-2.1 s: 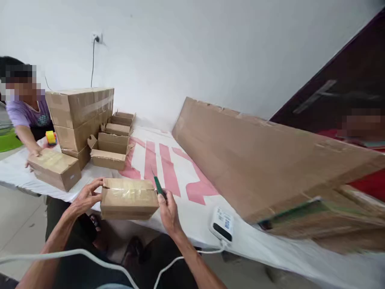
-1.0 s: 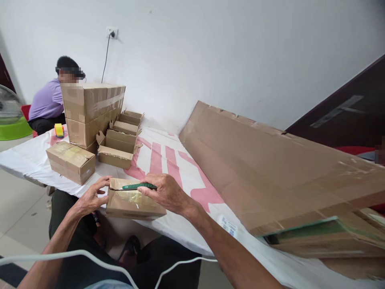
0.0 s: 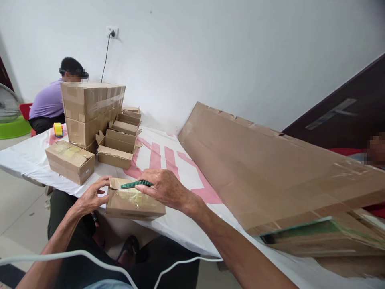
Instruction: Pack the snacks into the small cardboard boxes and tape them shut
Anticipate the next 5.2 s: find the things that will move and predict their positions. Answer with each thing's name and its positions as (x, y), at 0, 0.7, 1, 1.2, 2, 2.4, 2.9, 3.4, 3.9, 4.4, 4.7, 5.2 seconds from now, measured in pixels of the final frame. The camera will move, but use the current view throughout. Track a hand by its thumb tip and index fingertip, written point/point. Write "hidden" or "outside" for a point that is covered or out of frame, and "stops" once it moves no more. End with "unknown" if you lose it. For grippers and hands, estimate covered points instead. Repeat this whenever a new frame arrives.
small cardboard box: (135, 199) (133, 198) (134, 198) (134, 198) (132, 190) (135, 192) (134, 193) (133, 193) (134, 193) (136, 190) (137, 191) (139, 192)
green utility knife: (135, 185) (136, 184) (178, 186) (199, 181) (197, 210) stops
red snack packet: hidden hidden hidden hidden (139, 192) (139, 192) (139, 192) (139, 192) (133, 192) (150, 181) (167, 176) (173, 164)
left hand: (113, 198)/(118, 188) (111, 195)/(116, 184) (113, 192)/(116, 181) (113, 190)/(117, 178) (117, 198)/(116, 167) (120, 181)/(119, 168) (117, 194)/(113, 182) (119, 205)/(116, 187) (119, 204)/(116, 180) (122, 199)/(116, 171) (120, 194)/(117, 171) (129, 180)/(123, 165)
right hand: (136, 184)/(140, 188) (138, 184)/(144, 186) (178, 186)/(180, 189) (198, 183)/(191, 182) (148, 194)/(150, 179) (167, 188)/(160, 175) (165, 191)/(160, 194) (145, 194)/(144, 189) (143, 188)/(144, 192) (160, 172)/(158, 179) (174, 166)/(174, 175) (188, 160)/(183, 168)

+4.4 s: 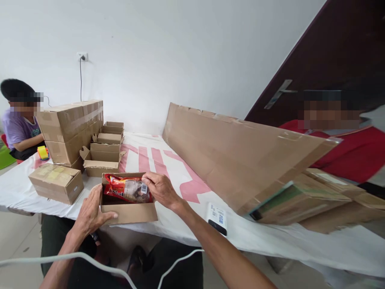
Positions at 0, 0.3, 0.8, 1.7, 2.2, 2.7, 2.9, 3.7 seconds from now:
red snack packet: (127, 189) (136, 181) (136, 170) (133, 178) (134, 178) (133, 179) (133, 178) (136, 177)
left hand: (114, 212)/(104, 184) (111, 207)/(105, 185) (115, 191)/(109, 177) (129, 182)/(127, 180) (129, 182)/(127, 180) (129, 186)/(129, 180) (130, 188)/(129, 179) (130, 184)/(130, 176)
right hand: (143, 177)/(143, 185) (152, 169)/(154, 178) (160, 162)/(159, 170) (141, 171)/(138, 179) unknown

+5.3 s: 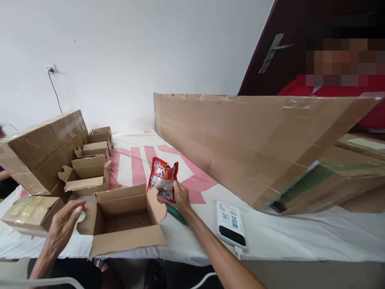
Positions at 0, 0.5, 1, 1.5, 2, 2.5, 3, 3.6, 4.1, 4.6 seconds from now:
red snack packet: (163, 180) (164, 180) (165, 179) (164, 179) (164, 179) (164, 179) (158, 175) (125, 182) (97, 173) (94, 169)
small cardboard box: (86, 176) (86, 176) (89, 167) (92, 160) (94, 155) stops
left hand: (84, 209)/(87, 205) (102, 190)/(100, 196) unknown
right hand: (172, 178)/(169, 187) (173, 181)/(171, 190) (173, 181)/(172, 192) (174, 182)/(172, 192) (173, 181)/(171, 190) (173, 180)/(172, 191) (168, 176)/(164, 185) (131, 177)/(133, 183) (170, 189)/(168, 190) (171, 190)/(169, 190)

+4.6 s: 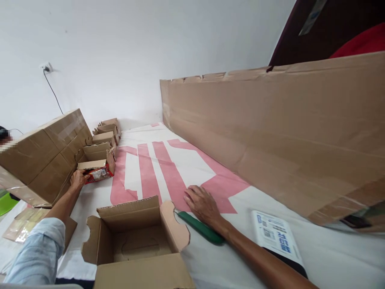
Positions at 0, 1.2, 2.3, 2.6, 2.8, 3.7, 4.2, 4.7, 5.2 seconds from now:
small cardboard box: (135, 242) (135, 242) (135, 231) (123, 218) (102, 199) (87, 178) (87, 178) (87, 180) (79, 188)
green utility knife: (200, 228) (200, 228) (200, 228) (200, 228) (200, 228) (200, 228) (200, 228) (200, 228) (185, 217)
red snack packet: (97, 173) (98, 174) (88, 186) (88, 186) (88, 186) hidden hidden hidden hidden
left hand: (89, 175)/(88, 172) (90, 171)/(91, 170) outside/(145, 259) (122, 263)/(127, 243) (99, 232)/(105, 218) (88, 195)/(86, 188) (87, 190)/(86, 184) (89, 192)/(87, 183) (96, 207)/(93, 188)
right hand: (186, 195)/(184, 194) (186, 194)/(184, 194) (185, 195)/(183, 194) (182, 195)/(182, 196) (181, 195)/(181, 195) (182, 195)/(182, 195) (183, 196)/(182, 195) (185, 193)/(181, 193) (192, 221)/(189, 217)

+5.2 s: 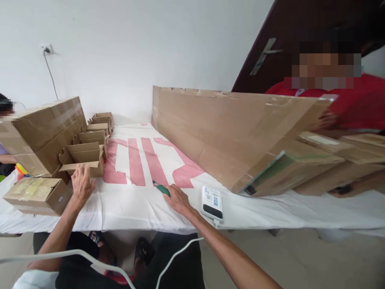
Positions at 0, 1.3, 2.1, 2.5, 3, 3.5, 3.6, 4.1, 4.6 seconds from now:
small cardboard box: (83, 160) (77, 169) stops
small cardboard box: (38, 195) (50, 204) (105, 213) (105, 213) (105, 211) (105, 211) (105, 211) (101, 207) (102, 209)
green utility knife: (162, 189) (159, 189) (160, 189) (159, 197) (159, 197) (159, 197) (159, 197) (168, 198) (160, 188)
left hand: (93, 180)/(92, 165) (34, 202)/(26, 199) (85, 212)/(81, 204) (81, 213)/(82, 205) (80, 209)/(85, 201) (84, 210)/(90, 199) (84, 207)/(91, 197) (81, 208)/(87, 198) (81, 214)/(87, 200)
right hand: (166, 195)/(165, 192) (163, 191)/(163, 189) (163, 191)/(163, 187) (137, 191)/(136, 187) (128, 196)/(127, 186) (129, 196)/(128, 186) (128, 196)/(128, 184) (145, 189)/(144, 183) (165, 193)/(164, 193)

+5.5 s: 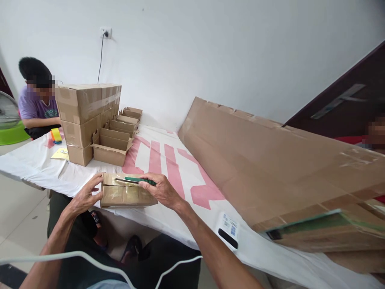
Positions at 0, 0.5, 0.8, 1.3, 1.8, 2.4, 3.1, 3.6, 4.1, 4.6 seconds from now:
green utility knife: (138, 181) (134, 184) (131, 183) (128, 179) (154, 178) (177, 186) (179, 192) (181, 198) stops
left hand: (105, 192)/(110, 179) (105, 193)/(110, 181) (105, 192)/(110, 180) (105, 191)/(110, 178) (105, 189)/(111, 178) (107, 187)/(110, 174) (110, 193)/(110, 166) (111, 193)/(109, 164) (112, 192)/(109, 163) (112, 197)/(110, 163)
right hand: (139, 182)/(135, 181) (135, 185)/(129, 184) (131, 183)/(126, 183) (130, 179)/(131, 181) (157, 178)/(157, 180) (180, 191)/(176, 185) (170, 178)/(160, 177) unknown

